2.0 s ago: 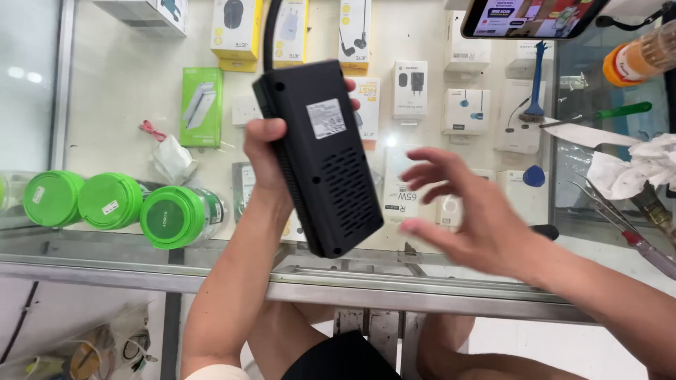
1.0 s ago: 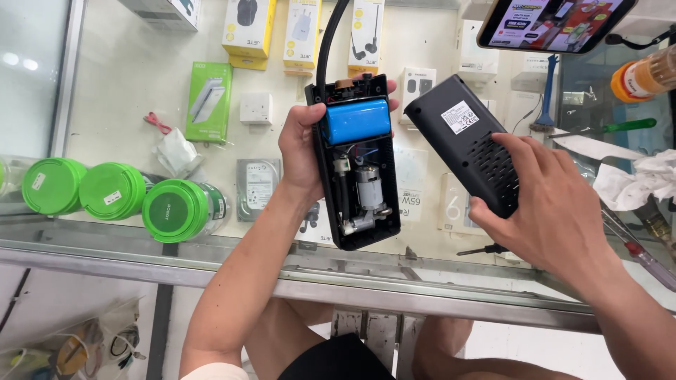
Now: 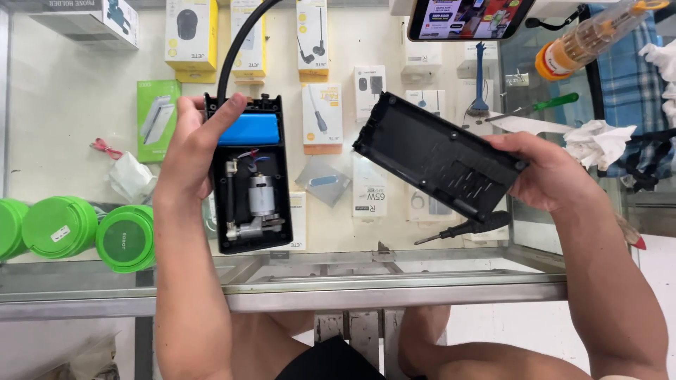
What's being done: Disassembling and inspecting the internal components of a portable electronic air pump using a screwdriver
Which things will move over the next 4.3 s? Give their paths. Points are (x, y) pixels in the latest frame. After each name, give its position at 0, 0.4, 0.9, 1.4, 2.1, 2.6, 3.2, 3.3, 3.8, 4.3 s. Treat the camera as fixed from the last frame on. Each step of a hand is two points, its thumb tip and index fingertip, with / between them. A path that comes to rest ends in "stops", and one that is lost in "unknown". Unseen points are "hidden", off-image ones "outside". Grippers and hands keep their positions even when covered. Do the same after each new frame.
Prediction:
black air pump body with hose: (250, 175) (236, 179) (245, 186) (245, 185) (246, 184) (231, 183) (230, 170) (242, 169) (273, 173) (302, 179)
black vented pump cover: (438, 155) (423, 151) (412, 157) (412, 157) (413, 153) (413, 154) (450, 171) (447, 170) (443, 176) (449, 183)
blue battery pack: (249, 129) (233, 133) (242, 140) (240, 140) (243, 139) (239, 152) (255, 159) (268, 157) (307, 158) (336, 166)
black-handled screwdriver: (467, 227) (467, 227) (467, 227) (467, 227) (467, 227) (467, 227) (467, 227) (467, 227) (467, 227) (492, 232)
left hand: (237, 95)/(211, 99) (255, 126)/(219, 129) (279, 155)/(207, 106) (277, 155)/(207, 106) (289, 167)/(204, 126) (261, 194)/(216, 121) (252, 206)/(248, 118) (272, 202)/(258, 112) (293, 212)/(267, 146) (311, 217)/(301, 147)
right hand: (496, 140)/(476, 147) (440, 207)/(451, 125) (475, 104)/(506, 53) (484, 70)/(506, 29) (430, 193)/(460, 115) (439, 203)/(457, 128) (498, 203)/(494, 126) (497, 205)/(497, 143) (471, 253)/(459, 222) (464, 225)/(474, 197)

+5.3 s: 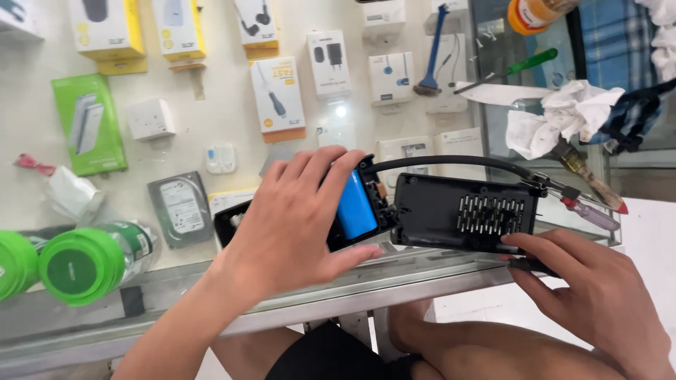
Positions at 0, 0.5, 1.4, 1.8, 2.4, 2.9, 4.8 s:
black air pump body with hose: (317, 213) (310, 217) (313, 215) (314, 216) (313, 224) (316, 226) (308, 243)
black vented pump cover: (465, 213) (463, 215) (468, 212) (468, 212) (468, 212) (468, 212) (333, 63)
blue battery pack: (355, 206) (349, 204) (350, 205) (351, 206) (346, 213) (351, 210) (326, 177)
black-handled screwdriver: (525, 264) (509, 259) (498, 254) (499, 253) (396, 225) (382, 205) (418, 122)
left hand: (380, 253)/(356, 156) (362, 231)/(332, 172) (358, 234)/(334, 174) (361, 234)/(339, 173) (356, 241)/(330, 180) (358, 265)/(317, 173) (318, 203)/(333, 182)
right hand: (517, 264)/(509, 241) (503, 261)/(495, 240) (493, 261)/(488, 241) (490, 260)/(490, 240) (375, 264)/(356, 176) (367, 247)/(346, 174) (339, 132)/(322, 38)

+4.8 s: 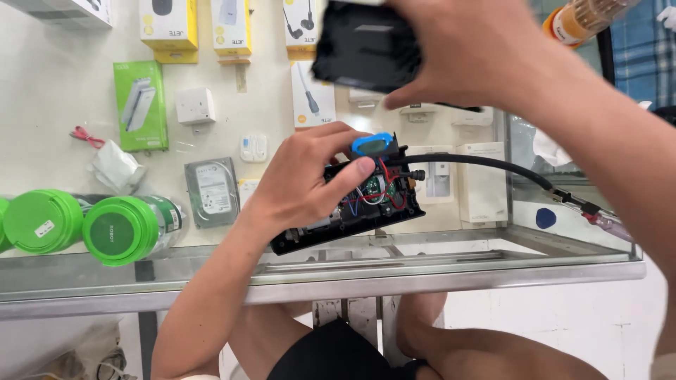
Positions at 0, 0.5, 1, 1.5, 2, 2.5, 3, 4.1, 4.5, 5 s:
black air pump body with hose: (346, 208) (345, 207) (345, 207) (345, 207) (345, 207) (355, 196) (353, 189) (305, 196) (302, 199) (309, 199)
black vented pump cover: (386, 47) (336, 122) (324, 129) (324, 129) (324, 129) (324, 129) (324, 129) (310, 134) stops
blue battery pack: (373, 145) (373, 157) (367, 136) (370, 123) stops
black-handled screwdriver: (459, 107) (350, 74) (391, 67) (449, 73) (495, 129) (490, 203) (489, 206) (422, 208) (417, 210) (408, 215)
left hand: (370, 158)/(377, 152) (374, 171)/(368, 145) (365, 141)/(360, 128) (350, 114)/(346, 110) (331, 112)/(329, 94) (348, 186)/(349, 193) (344, 165)/(351, 170) (314, 139)/(312, 132) (318, 140)/(307, 130) (316, 134)/(307, 126)
right hand: (383, 112)/(379, 25) (344, 115)/(333, 76) (363, 94)/(362, 58) (421, 84)/(423, 75) (475, 144)/(461, 114) (495, 217)/(471, 180) (502, 211)/(476, 193) (422, 212)/(404, 197) (418, 214)/(400, 201) (399, 224)/(407, 194)

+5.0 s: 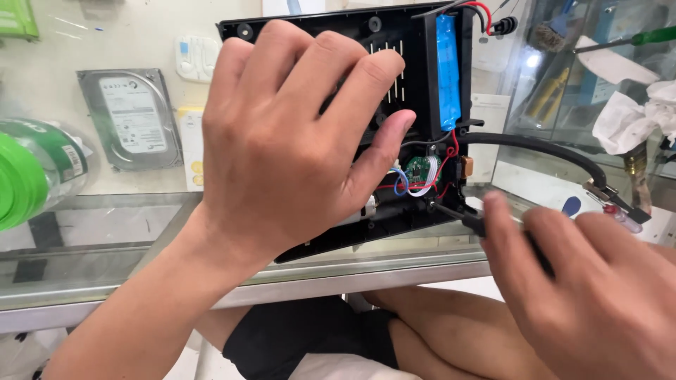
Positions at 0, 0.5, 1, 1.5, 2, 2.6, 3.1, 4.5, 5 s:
black air pump body with hose: (370, 206) (349, 216) (351, 219) (345, 222) (342, 224) (343, 226) (343, 228) hidden (348, 232)
black vented pump cover: (349, 74) (384, 85) (389, 85) (403, 85) (412, 88) (414, 87) (424, 85) hidden (434, 94)
black-handled screwdriver: (502, 232) (486, 234) (486, 230) (498, 227) (492, 231) (470, 234) (484, 230) (471, 232) (483, 229)
left hand: (404, 93)/(386, 70) (398, 89)/(368, 64) (400, 88)/(368, 69) (399, 85)/(365, 65) (396, 86)/(361, 68) stops
right hand: (488, 244)/(497, 198) (557, 233)/(493, 203) (491, 243)/(525, 236) (499, 233)/(552, 252) (501, 247)/(506, 197) (498, 263)/(480, 216) (484, 240)/(530, 235) (513, 266)/(481, 214) (491, 243)/(515, 233)

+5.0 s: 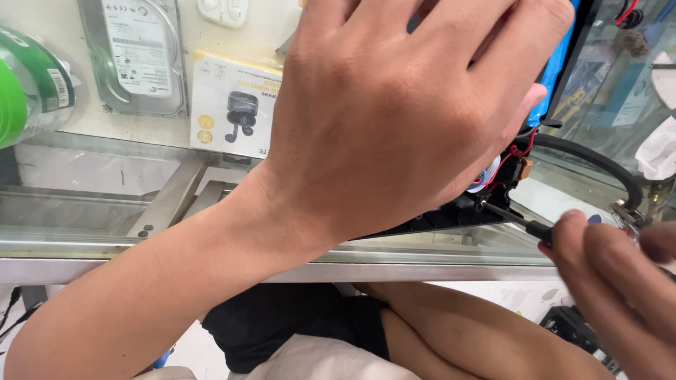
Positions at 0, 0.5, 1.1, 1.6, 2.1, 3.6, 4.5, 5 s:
black air pump body with hose: (423, 215) (427, 216) (424, 199) (420, 195) (423, 200) (637, 245) outside outside
black vented pump cover: (528, 76) (532, 72) (526, 22) (519, 11) (537, 14) (574, 27) (539, 27) (539, 27)
left hand: (515, 59)/outside (516, 65)/(546, 5) (513, 57)/outside (497, 33)/outside (506, 36)/outside outside (521, 111)/(502, 74) unknown
right hand: (550, 247)/(578, 241) (560, 248)/(593, 238) (597, 251)/(579, 224) unknown

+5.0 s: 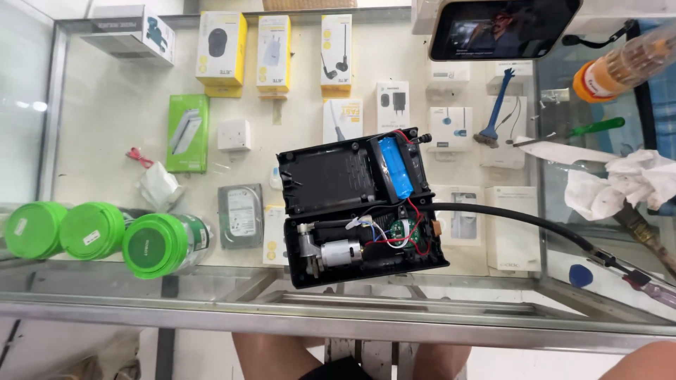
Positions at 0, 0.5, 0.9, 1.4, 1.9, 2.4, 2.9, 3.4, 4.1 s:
black air pump body with hose: (364, 245) (364, 245) (348, 237) (359, 237) (354, 240) (366, 236) (366, 243) stops
black-handled screwdriver: hidden (596, 269) (519, 275) (514, 288) (517, 288) (522, 292) (526, 293) stops
left hand: (330, 208)/(321, 200) (369, 220)/(352, 212) (365, 237)/(356, 264) (377, 247)/(366, 263) (370, 241)/(372, 251) (386, 256)/(377, 257) (481, 128)/(483, 140) (481, 148)/(502, 159) (412, 172)/(421, 167)

